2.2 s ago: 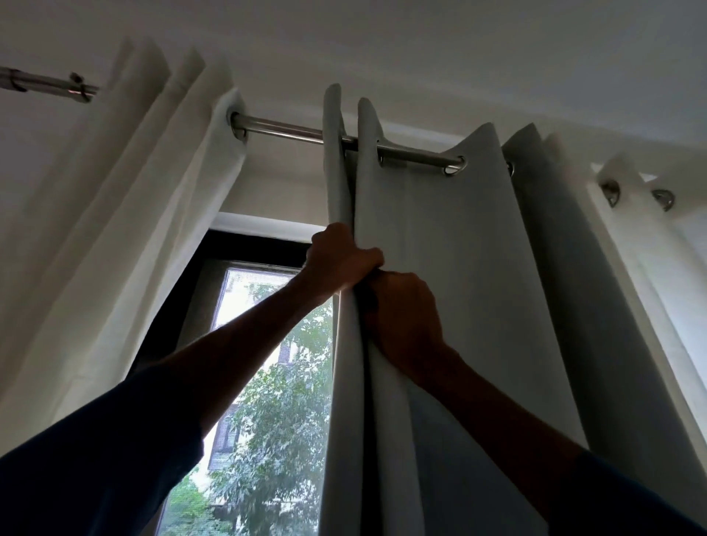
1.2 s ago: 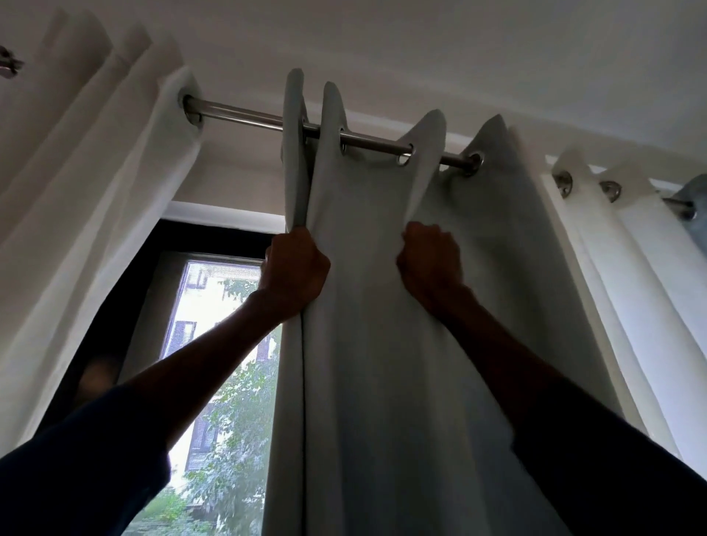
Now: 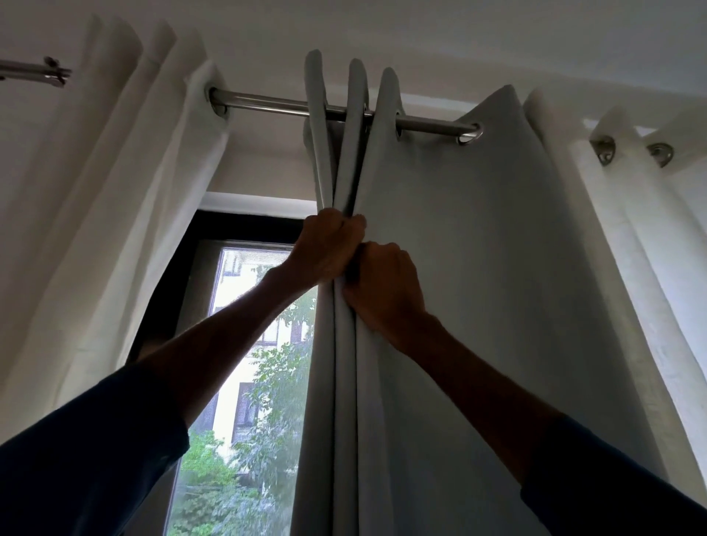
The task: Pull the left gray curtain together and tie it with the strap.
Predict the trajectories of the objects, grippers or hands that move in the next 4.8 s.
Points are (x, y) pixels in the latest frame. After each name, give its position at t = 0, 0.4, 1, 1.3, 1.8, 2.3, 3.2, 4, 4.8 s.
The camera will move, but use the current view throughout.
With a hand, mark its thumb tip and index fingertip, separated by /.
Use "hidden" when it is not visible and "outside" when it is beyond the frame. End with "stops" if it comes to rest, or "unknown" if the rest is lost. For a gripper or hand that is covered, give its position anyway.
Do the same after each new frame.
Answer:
gray eyelet curtain: (425, 398) (429, 392) (417, 394) (366, 396) (369, 395) (370, 401) (361, 401) (349, 411) (347, 481)
left hand: (357, 220)/(347, 249) (348, 241)/(326, 236) (353, 242)/(334, 233) (345, 235)/(335, 238) (352, 220)/(343, 236) (346, 251)/(355, 237) (360, 247)/(348, 248) (344, 264)/(336, 240) (337, 414)/(342, 370)
right hand: (353, 266)/(357, 280) (389, 281)/(394, 252) (482, 234)/(479, 241) (360, 225)/(360, 220) (376, 253)/(370, 261) (384, 267)/(379, 273) (384, 280)/(385, 271) (366, 282)/(350, 298) (377, 394)/(351, 400)

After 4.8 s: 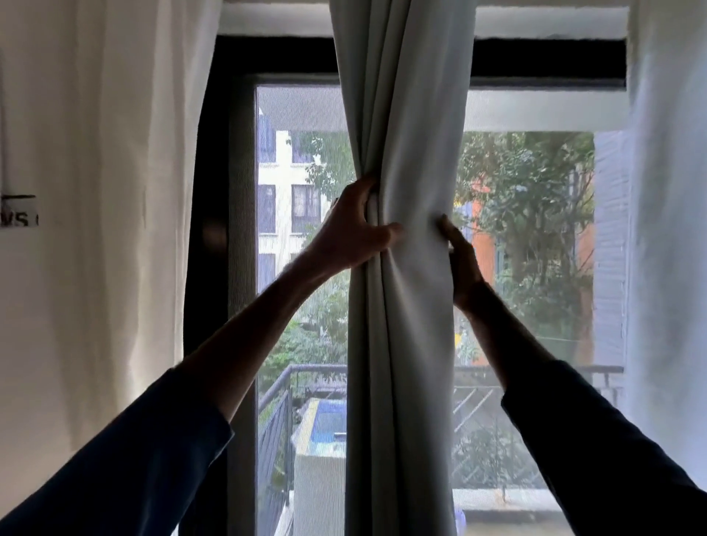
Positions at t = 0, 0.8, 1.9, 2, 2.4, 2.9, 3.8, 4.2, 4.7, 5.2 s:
gray eyelet curtain: (403, 287) (410, 419) (415, 516) (416, 514) (420, 507) (419, 515) (422, 513) (414, 511) (425, 523) (409, 521)
left hand: (395, 231)/(398, 191) (400, 404)/(380, 397) outside outside outside outside outside outside outside outside
right hand: (433, 217)/(405, 227) (414, 426)/(411, 412) outside outside outside outside outside outside outside outside

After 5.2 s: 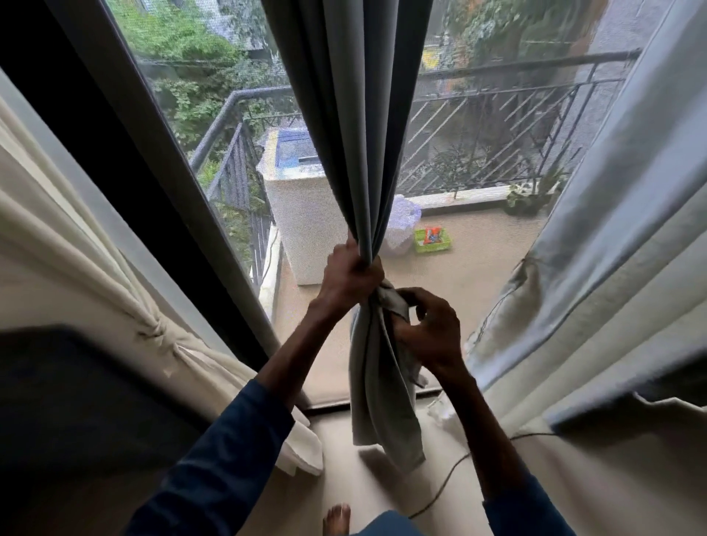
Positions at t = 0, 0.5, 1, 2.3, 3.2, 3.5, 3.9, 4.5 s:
gray eyelet curtain: (365, 193) (369, 199) (358, 202) (365, 196) (373, 199) (345, 200) (364, 196) (363, 189)
gray fabric tie strap: (394, 302) (407, 327) (421, 306) (395, 306) (361, 324) (376, 312) (404, 312) (401, 284)
left hand: (372, 257)/(361, 252) (382, 259)/(365, 250) (373, 273)/(358, 288) (381, 282)/(364, 280) (379, 271)/(378, 274) (362, 257)/(351, 265) (383, 266)/(370, 271) (379, 251)/(359, 273)
right hand: (392, 311)/(393, 294) (383, 299)/(394, 319) (421, 302)/(424, 292) (398, 292)/(391, 301) (338, 332)/(341, 350) (392, 320)/(392, 329) (448, 307)/(438, 296) (421, 272)/(420, 262)

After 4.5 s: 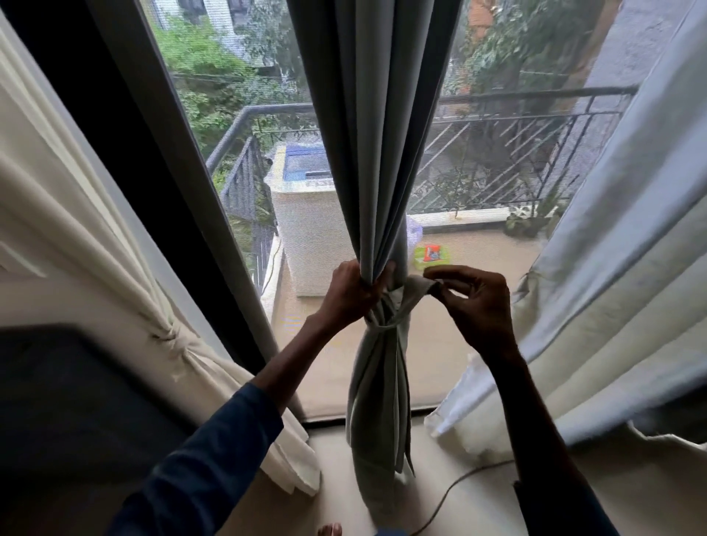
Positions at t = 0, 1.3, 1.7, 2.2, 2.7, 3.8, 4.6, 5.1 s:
gray eyelet curtain: (376, 204) (367, 205) (374, 208) (382, 211) (383, 210) (385, 219) (392, 231) hidden
gray fabric tie strap: (409, 296) (378, 304) (382, 309) (385, 317) (386, 312) (391, 322) (391, 322) (380, 321)
left hand: (388, 264)/(368, 283) (377, 264)/(370, 277) (381, 265)/(377, 276) (385, 271)/(372, 278) (385, 267)/(372, 279) (398, 278)/(377, 289) (383, 350)/(374, 316) (435, 386)/(426, 395)
right hand: (428, 285)/(427, 276) (393, 294)/(380, 280) (409, 284)/(389, 283) (402, 305)/(407, 321) (400, 316)/(403, 311) (401, 345)/(396, 338) (406, 349)/(400, 341) (447, 373)/(445, 364)

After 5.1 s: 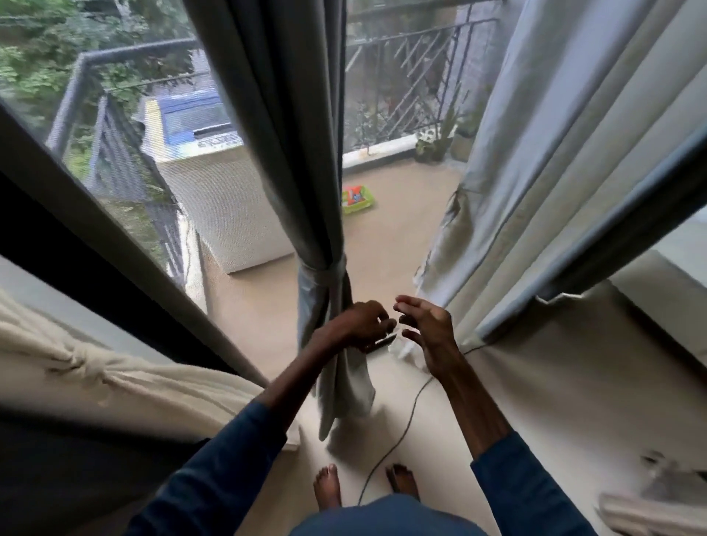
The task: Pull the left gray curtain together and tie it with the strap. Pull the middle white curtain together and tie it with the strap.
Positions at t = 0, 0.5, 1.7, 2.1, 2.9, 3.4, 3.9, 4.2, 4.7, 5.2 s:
left hand: (392, 322)/(385, 333) (497, 224)/(501, 209) unknown
right hand: (400, 307)/(396, 299) (525, 229)/(521, 221) unknown

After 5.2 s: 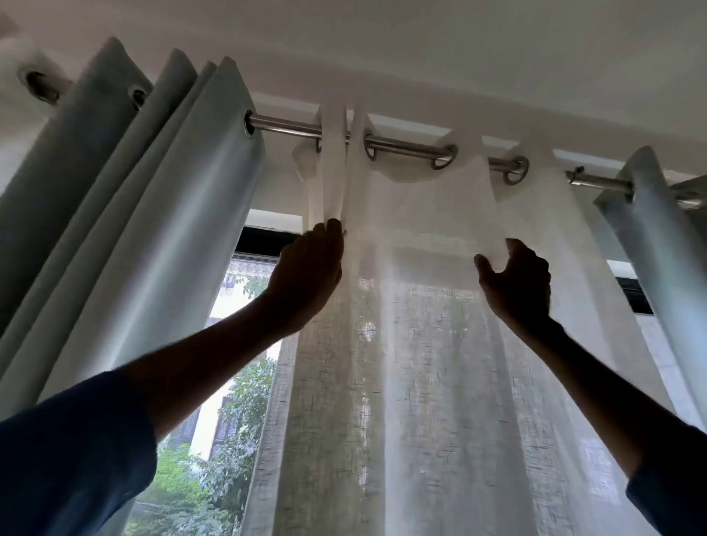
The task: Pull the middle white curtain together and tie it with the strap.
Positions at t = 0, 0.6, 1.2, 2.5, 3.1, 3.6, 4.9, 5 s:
white sheer curtain: (442, 365) (430, 377) (442, 381) (445, 378) (412, 375) (361, 390) (374, 419) (369, 423)
left hand: (340, 234)/(335, 232) (323, 247)/(345, 241) (344, 268)/(361, 273) (354, 278)/(371, 272) (353, 278)/(371, 274) (333, 269)/(349, 269) (366, 284)/(377, 260) (362, 284)/(373, 257)
right hand: (479, 257)/(508, 246) (394, 230)/(390, 224) (397, 263)/(406, 275) (418, 286)/(419, 269) (465, 277)/(466, 270) (366, 277)/(362, 264) (391, 316)/(416, 336) (381, 310)/(379, 331)

